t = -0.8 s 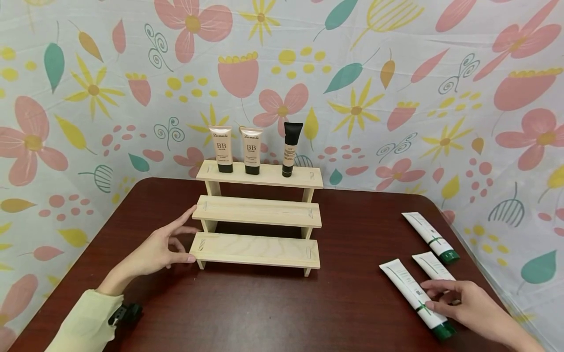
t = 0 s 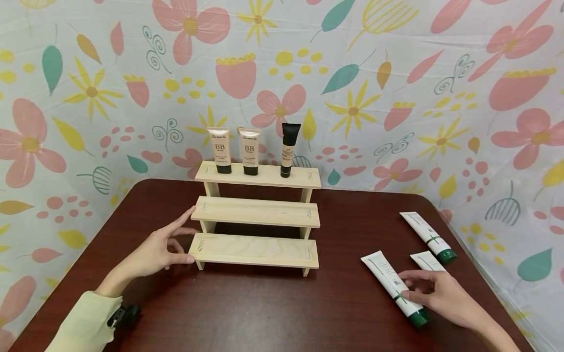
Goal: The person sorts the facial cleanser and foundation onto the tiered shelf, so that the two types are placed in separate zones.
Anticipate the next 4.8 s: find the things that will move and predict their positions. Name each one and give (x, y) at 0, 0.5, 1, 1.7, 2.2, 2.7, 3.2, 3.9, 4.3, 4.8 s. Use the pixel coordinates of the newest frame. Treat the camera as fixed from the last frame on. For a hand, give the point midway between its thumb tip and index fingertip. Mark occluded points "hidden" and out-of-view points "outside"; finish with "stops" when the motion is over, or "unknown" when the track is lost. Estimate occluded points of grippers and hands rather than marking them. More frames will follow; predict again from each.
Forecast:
white cleanser tube with green cap: (394, 287) (379, 281) (379, 282) (377, 282) (371, 277) (369, 255) (362, 241) (344, 223) (324, 213) (291, 199)
right hand: (408, 284) (394, 278) (393, 277) (388, 282) (386, 276) (385, 258) (375, 247) (354, 230) (333, 220) (300, 208)

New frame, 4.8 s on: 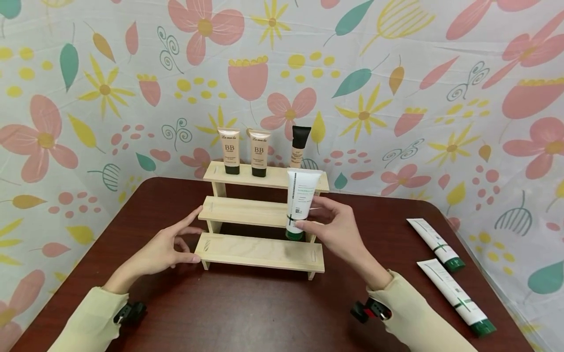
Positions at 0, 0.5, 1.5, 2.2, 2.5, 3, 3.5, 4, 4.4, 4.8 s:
white cleanser tube with green cap: (300, 202) (265, 193) (231, 182) (226, 182) stops
right hand: (308, 211) (274, 203) (240, 191) (237, 191) (236, 191) (237, 191) (262, 198) (309, 213) (351, 224) (393, 236)

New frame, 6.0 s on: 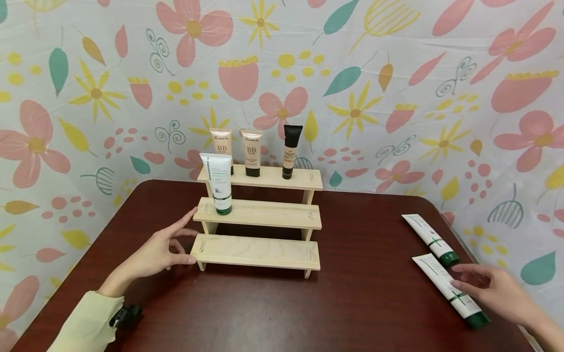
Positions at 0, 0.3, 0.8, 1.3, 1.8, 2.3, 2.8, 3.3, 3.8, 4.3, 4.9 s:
white cleanser tube with green cap: (449, 289) (449, 289) (450, 289) (442, 288) (413, 280) (403, 278) (402, 278) (396, 277) (375, 257) (351, 233) (321, 208)
right hand: (460, 275) (464, 280) (462, 283) (453, 281) (424, 274) (414, 271) (414, 276) (408, 279) (387, 259) (364, 237) (332, 214)

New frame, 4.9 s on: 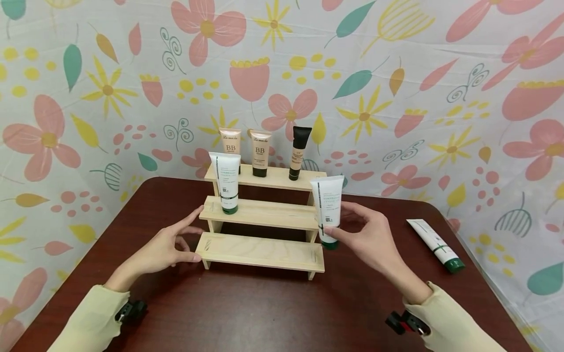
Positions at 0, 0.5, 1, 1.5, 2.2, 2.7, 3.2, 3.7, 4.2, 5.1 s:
white cleanser tube with green cap: (329, 210) (295, 197) (277, 187) (267, 184) stops
right hand: (339, 216) (304, 204) (285, 194) (274, 191) (270, 193) (272, 194) (272, 194) (285, 195) (321, 207) (422, 225)

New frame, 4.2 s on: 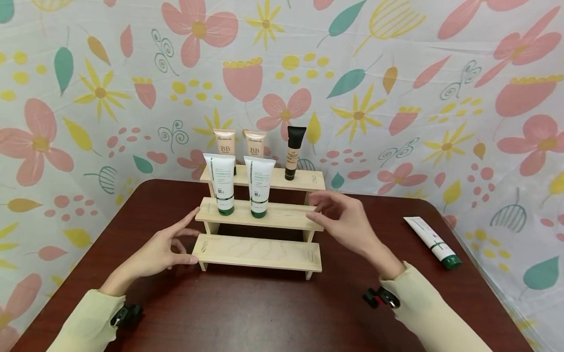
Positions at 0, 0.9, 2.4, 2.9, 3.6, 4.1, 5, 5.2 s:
white cleanser tube with green cap: (433, 242) (433, 242) (427, 244) (425, 243) (417, 243) (402, 243) (378, 234) (372, 230)
right hand: (316, 207) (418, 222) (441, 240) (439, 242) (429, 244) (417, 244) (391, 239) (383, 236)

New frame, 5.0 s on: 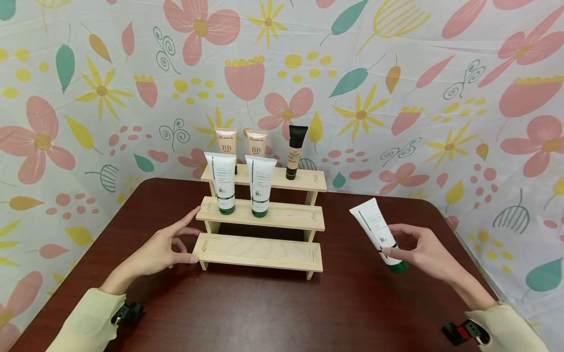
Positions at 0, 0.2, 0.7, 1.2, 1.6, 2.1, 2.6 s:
white cleanser tube with green cap: (380, 235) (373, 230) (349, 215) (323, 198) (309, 189) (301, 188) (300, 189)
right hand: (393, 240) (385, 236) (359, 222) (332, 205) (317, 198) (308, 197) (307, 198)

